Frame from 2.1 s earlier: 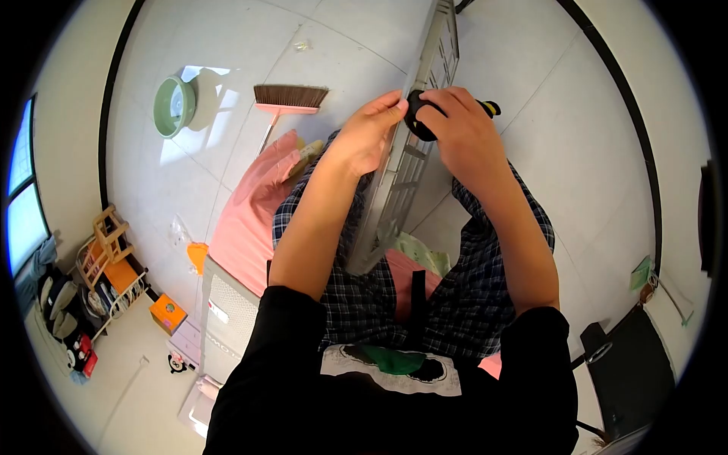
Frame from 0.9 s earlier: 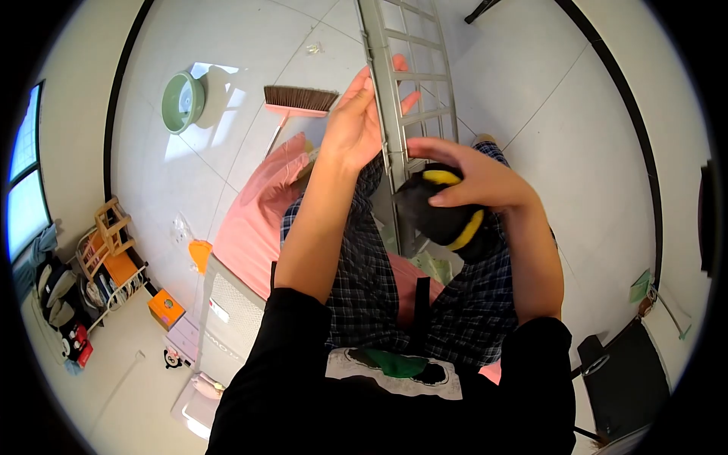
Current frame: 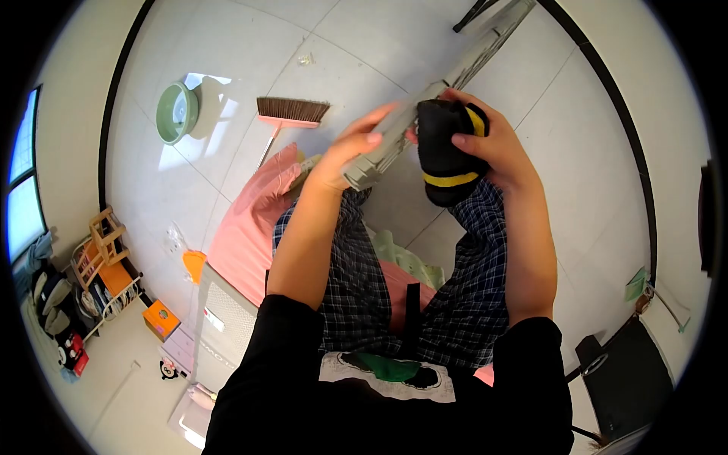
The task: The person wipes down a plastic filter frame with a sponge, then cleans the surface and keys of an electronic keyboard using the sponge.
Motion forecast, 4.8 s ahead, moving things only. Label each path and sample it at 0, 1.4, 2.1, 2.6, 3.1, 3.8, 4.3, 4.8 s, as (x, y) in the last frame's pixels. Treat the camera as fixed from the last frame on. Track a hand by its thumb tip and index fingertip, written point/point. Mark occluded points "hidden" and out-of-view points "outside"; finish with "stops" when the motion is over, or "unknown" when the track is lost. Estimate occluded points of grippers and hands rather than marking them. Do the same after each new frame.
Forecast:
gray plastic grid filter frame: (435, 100) (426, 111) (447, 112) (427, 122) (422, 115) (415, 121) stops
black and yellow sponge: (450, 150) (436, 134) (444, 144) (465, 123) (421, 150) (437, 138) (414, 155) (414, 155)
left hand: (376, 131)/(412, 108) (389, 146)/(416, 137) (377, 134)/(414, 134) (381, 122)/(420, 124) (396, 112)/(417, 108) (387, 117)/(418, 114) (385, 115)/(410, 112) (391, 116)/(419, 117)
right hand: (453, 131)/(448, 99) (428, 144)/(436, 113) (435, 160)/(440, 125) (458, 138)/(470, 104) (419, 164)/(423, 130) (426, 154)/(427, 120) (409, 172)/(408, 139) (410, 171)/(406, 137)

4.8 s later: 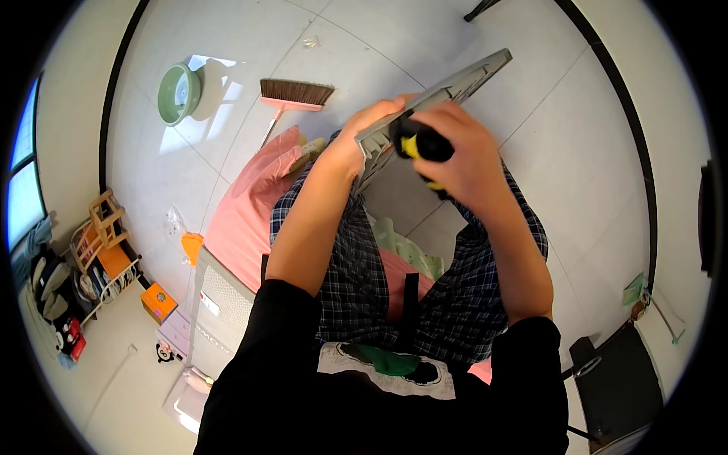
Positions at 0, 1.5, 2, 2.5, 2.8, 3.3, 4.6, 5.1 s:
gray plastic grid filter frame: (423, 107) (430, 105) (425, 106) (438, 112) (434, 105) (418, 91) (395, 29) (314, 10)
black and yellow sponge: (422, 141) (443, 125) (443, 144) (458, 130) (415, 163) (425, 169) (499, 125) (527, 103)
left hand: (398, 100)/(428, 103) (404, 106)/(434, 105) (401, 98)/(429, 96) (411, 114)/(446, 112) (417, 115)/(438, 102) (387, 81)/(413, 75) (358, 80)/(389, 71) (342, 84)/(338, 49)
right hand: (417, 157)/(415, 122) (437, 136)/(443, 105) (435, 159)/(435, 124) (454, 143)/(460, 113) (417, 174)/(417, 144) (427, 185)/(424, 155) (494, 99)/(490, 78) (525, 97)/(539, 68)

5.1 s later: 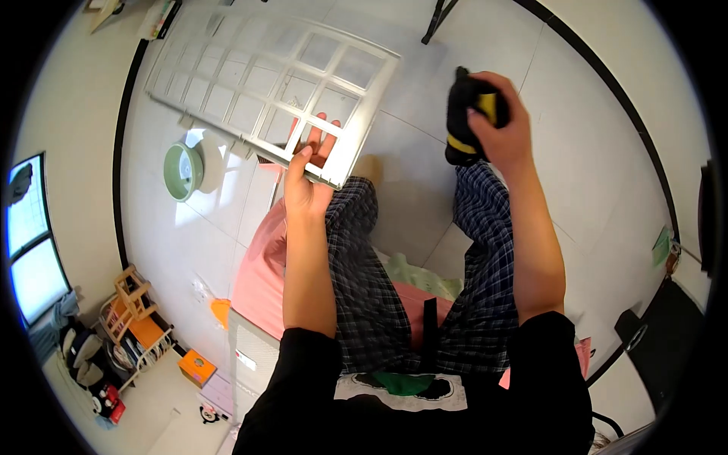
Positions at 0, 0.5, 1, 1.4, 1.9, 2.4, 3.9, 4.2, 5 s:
gray plastic grid filter frame: (271, 91) (267, 65) (260, 79) (272, 71) (263, 73) (262, 72) (319, 75) (431, 83) (362, 143)
black and yellow sponge: (472, 116) (435, 111) (400, 158) (432, 120) (403, 152) (371, 196) (478, 118) (498, 113) (455, 144)
left hand: (311, 150)/(301, 119) (341, 163)/(334, 123) (338, 168)/(327, 128) (339, 172)/(337, 128) (335, 169)/(329, 129) (333, 159)/(327, 124) (360, 154)/(355, 125) (396, 199)/(405, 168) (272, 141)/(300, 125)
right hand: (469, 112)/(472, 79) (436, 125)/(435, 96) (402, 171)/(396, 147) (438, 132)/(438, 115) (410, 161)/(406, 142) (384, 206)/(374, 179) (481, 92)/(472, 67) (498, 89)/(488, 92) (444, 120)/(445, 98)

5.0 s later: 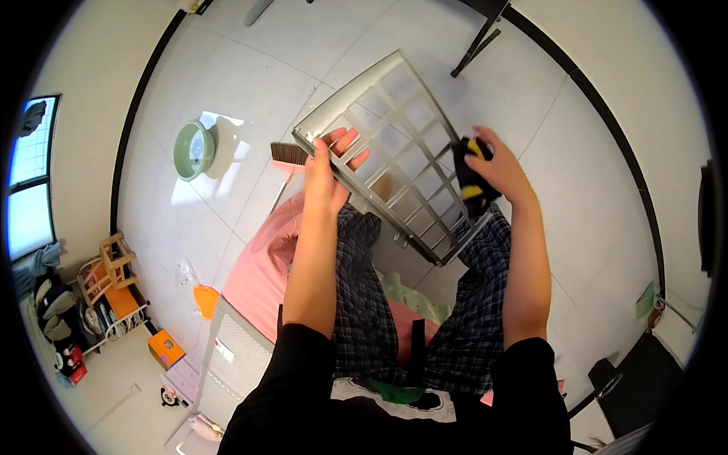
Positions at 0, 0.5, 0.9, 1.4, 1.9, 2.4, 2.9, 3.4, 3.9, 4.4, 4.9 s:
gray plastic grid filter frame: (394, 159) (426, 184) (422, 188) (432, 198) (437, 144) (429, 156) (465, 186) (461, 155) (462, 168) (478, 176) (458, 178)
black and yellow sponge: (474, 176) (470, 125) (445, 143) (454, 142) (424, 181) (485, 158) (497, 181) (435, 151) (473, 147) (442, 161) (504, 159)
left hand: (313, 139)/(339, 130) (375, 153)/(381, 131) (409, 171)/(397, 135) (414, 170)/(410, 150) (417, 197)/(419, 170) (379, 177)/(381, 135) (387, 195)/(400, 158) (405, 168)/(407, 150) (411, 181)/(405, 151) (415, 184)/(405, 153) (390, 186)/(382, 147)
right hand: (469, 153)/(472, 133) (463, 136)/(476, 112) (438, 147)/(448, 124) (445, 147)/(455, 126) (418, 191)/(419, 170) (493, 132)/(495, 113) (488, 157)/(480, 149) (432, 164)/(438, 139) (465, 144)/(471, 129) (439, 164)/(444, 152) (506, 140)/(512, 133)

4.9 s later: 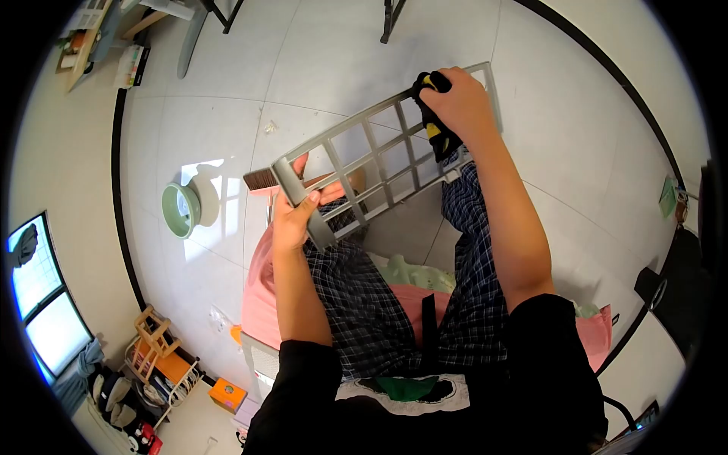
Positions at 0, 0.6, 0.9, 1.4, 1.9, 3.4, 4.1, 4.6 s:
gray plastic grid filter frame: (389, 152) (367, 156) (375, 153) (351, 117) (310, 122) hidden hidden hidden
black and yellow sponge: (435, 111) (474, 94) (380, 124) (343, 180) (386, 125) hidden hidden hidden
left hand: (318, 191)/(304, 154) (269, 217)/(258, 178) (290, 197)/(278, 162) (275, 163)/(303, 144) (254, 168)/(280, 149) unknown
right hand: (425, 91)/(433, 79) (469, 72)/(479, 66) (378, 134)/(378, 113) (348, 188)/(342, 167) (399, 99)/(385, 85) unknown

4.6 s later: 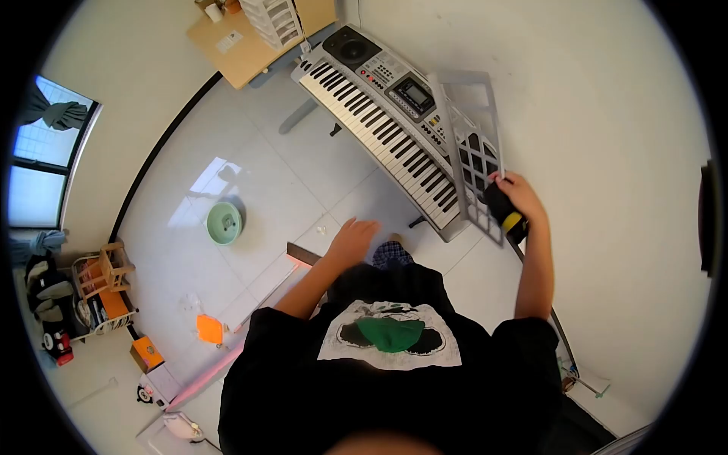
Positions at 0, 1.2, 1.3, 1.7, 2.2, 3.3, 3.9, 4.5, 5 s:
gray plastic grid filter frame: (471, 154) (400, 143) (401, 145) (378, 139) (357, 164) (291, 347) (296, 349) stops
black and yellow sponge: (506, 212) (450, 140) (448, 145) (415, 156) (339, 193) (239, 276) (265, 297) (266, 339) (320, 232)
left hand: (367, 239)/(379, 225) (391, 84)/(404, 78) (399, 84)/(412, 79) (380, 82)/(395, 73) (365, 100)/(367, 108) (302, 338)/(298, 336) (311, 329)/(311, 321) (261, 325)/(275, 331) (306, 213)/(319, 206)
right hand: (496, 179)/(493, 181) (441, 118)/(443, 125) (440, 123)/(440, 130) (412, 134)/(412, 142) (363, 195)/(380, 215) (238, 294)/(240, 288) (260, 310)/(262, 304) (259, 344)/(268, 354) (315, 247)/(334, 246)

